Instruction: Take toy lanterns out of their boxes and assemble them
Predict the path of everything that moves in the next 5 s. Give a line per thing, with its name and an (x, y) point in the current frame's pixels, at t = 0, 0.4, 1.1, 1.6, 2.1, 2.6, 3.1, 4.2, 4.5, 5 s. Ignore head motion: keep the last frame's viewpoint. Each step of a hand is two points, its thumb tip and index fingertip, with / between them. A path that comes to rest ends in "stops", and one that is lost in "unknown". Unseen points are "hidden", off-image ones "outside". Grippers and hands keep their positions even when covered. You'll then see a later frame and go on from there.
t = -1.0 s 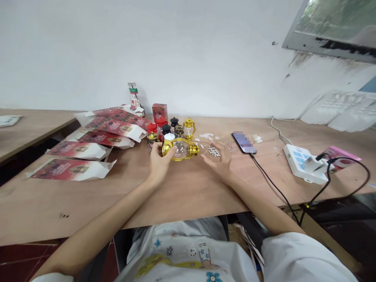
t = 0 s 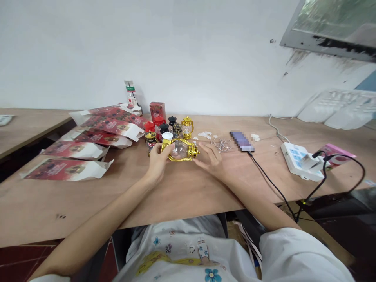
gold toy lantern: (180, 150) (181, 151) (188, 154) (192, 155) (195, 150) (193, 157) stops
red cardboard lantern box: (117, 127) (117, 127) (117, 127) (117, 127) (114, 129) (104, 97) (143, 125) (168, 148) (170, 147) (169, 152)
left hand: (175, 144)/(169, 145) (177, 146)/(171, 147) (188, 163)/(181, 159) (193, 166)/(186, 160) (129, 139)/(140, 122) (122, 116)/(102, 81) (158, 139)/(126, 116) (171, 165)/(170, 151) (175, 164)/(172, 147) (176, 157)/(174, 142)
right hand: (195, 159)/(198, 143) (195, 160)/(196, 145) (197, 162)/(189, 155) (190, 167)/(195, 144) (191, 158)/(197, 146) (203, 146)/(209, 131) (166, 121)/(159, 119) (183, 151)/(182, 136) (186, 150)/(185, 139) (191, 148)/(183, 140)

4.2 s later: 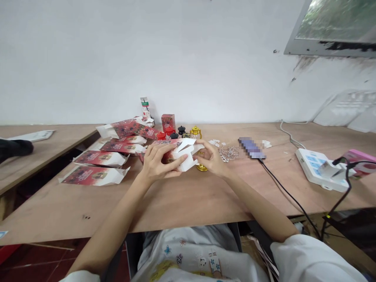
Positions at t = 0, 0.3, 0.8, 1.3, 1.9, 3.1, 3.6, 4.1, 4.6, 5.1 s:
gold toy lantern: (202, 164) (202, 164) (202, 164) (202, 164) (202, 164) (202, 164) (205, 158) (224, 133) (209, 142) (198, 156)
red cardboard lantern box: (179, 155) (180, 155) (180, 159) (176, 164) (178, 165) (184, 167) (188, 164) (192, 162) (193, 165) (195, 169)
left hand: (182, 172)/(180, 158) (185, 170)/(182, 155) (185, 164)/(184, 150) (190, 170)/(192, 158) (191, 170)/(192, 159) (193, 167)/(189, 151) (195, 172)/(184, 154) (197, 172)/(185, 153) (200, 179)/(186, 158) (199, 178)/(188, 152)
right hand: (192, 158)/(191, 145) (195, 157)/(193, 147) (200, 155)/(192, 148) (194, 162)/(195, 158) (193, 164)/(194, 158) (185, 182)/(185, 160) (201, 156)/(201, 138) (218, 136)/(234, 112) (210, 139)/(219, 118) (195, 163)/(195, 153)

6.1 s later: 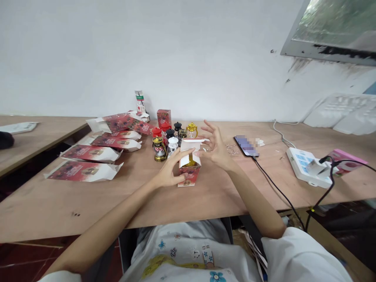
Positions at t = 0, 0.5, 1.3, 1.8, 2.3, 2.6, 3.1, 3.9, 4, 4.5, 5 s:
red cardboard lantern box: (189, 167) (188, 169) (204, 116) (175, 116) stops
white toy lantern: (173, 147) (173, 147) (173, 147) (173, 147) (168, 150) (177, 153) (181, 154) (181, 158) stops
left hand: (189, 173)/(194, 150) (189, 173)/(189, 155) (196, 181)/(199, 167) (196, 181)/(200, 168) (197, 181)/(201, 169) (198, 182)/(199, 167) (191, 162)/(185, 148) (186, 162)/(186, 150) (186, 162)/(186, 151) (187, 163)/(187, 152) (182, 164)/(184, 152)
right hand: (195, 153)/(201, 124) (191, 157)/(179, 151) (206, 120)/(207, 92) (175, 119)/(174, 109) (168, 136)/(166, 135) (185, 152)/(186, 148) (200, 160)/(197, 154) (208, 151)/(205, 151) (208, 151)/(206, 151) (207, 152)/(205, 153) (202, 152)/(201, 153)

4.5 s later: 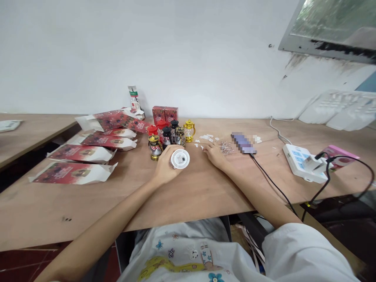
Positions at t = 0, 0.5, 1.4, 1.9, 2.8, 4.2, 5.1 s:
right hand: (205, 150)/(203, 150) (200, 150)/(199, 152) (188, 163)/(180, 159) (189, 164)/(181, 159) (209, 152)/(210, 153) (212, 147)/(210, 148) (208, 155)/(208, 157)

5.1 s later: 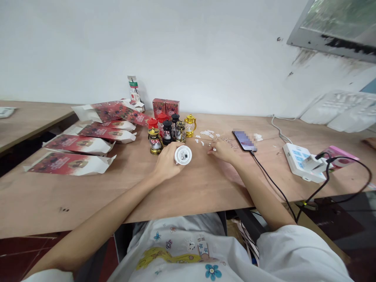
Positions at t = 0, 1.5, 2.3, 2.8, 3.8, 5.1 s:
white toy lantern: (183, 155) (183, 153) (182, 154) (182, 154) (177, 147) (181, 153)
left hand: (184, 160)/(184, 148) (184, 158)/(183, 147) (184, 159)/(184, 147) (183, 158)/(184, 146) (179, 152)/(177, 143) (183, 157)/(183, 147)
right hand: (208, 151)/(208, 153) (203, 147)/(200, 140) (204, 146)/(202, 144) (206, 135)/(203, 132) (188, 158)/(191, 155) (193, 156)/(189, 159)

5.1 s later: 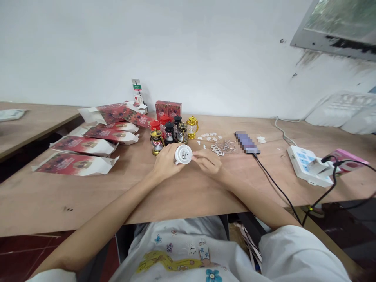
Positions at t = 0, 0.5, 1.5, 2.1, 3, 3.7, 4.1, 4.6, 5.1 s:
white toy lantern: (183, 154) (184, 155) (186, 159) stops
left hand: (185, 159)/(185, 148) (186, 160)/(186, 150) (187, 164)/(189, 154) (187, 162)/(187, 153) (189, 164)/(193, 156) (187, 162)/(191, 153) (186, 161)/(189, 152) stops
right hand: (195, 158)/(191, 161) (193, 155)/(189, 156) (190, 157)/(188, 158) (190, 160)/(188, 161) (194, 174)/(192, 177) (212, 140)/(209, 140) unknown

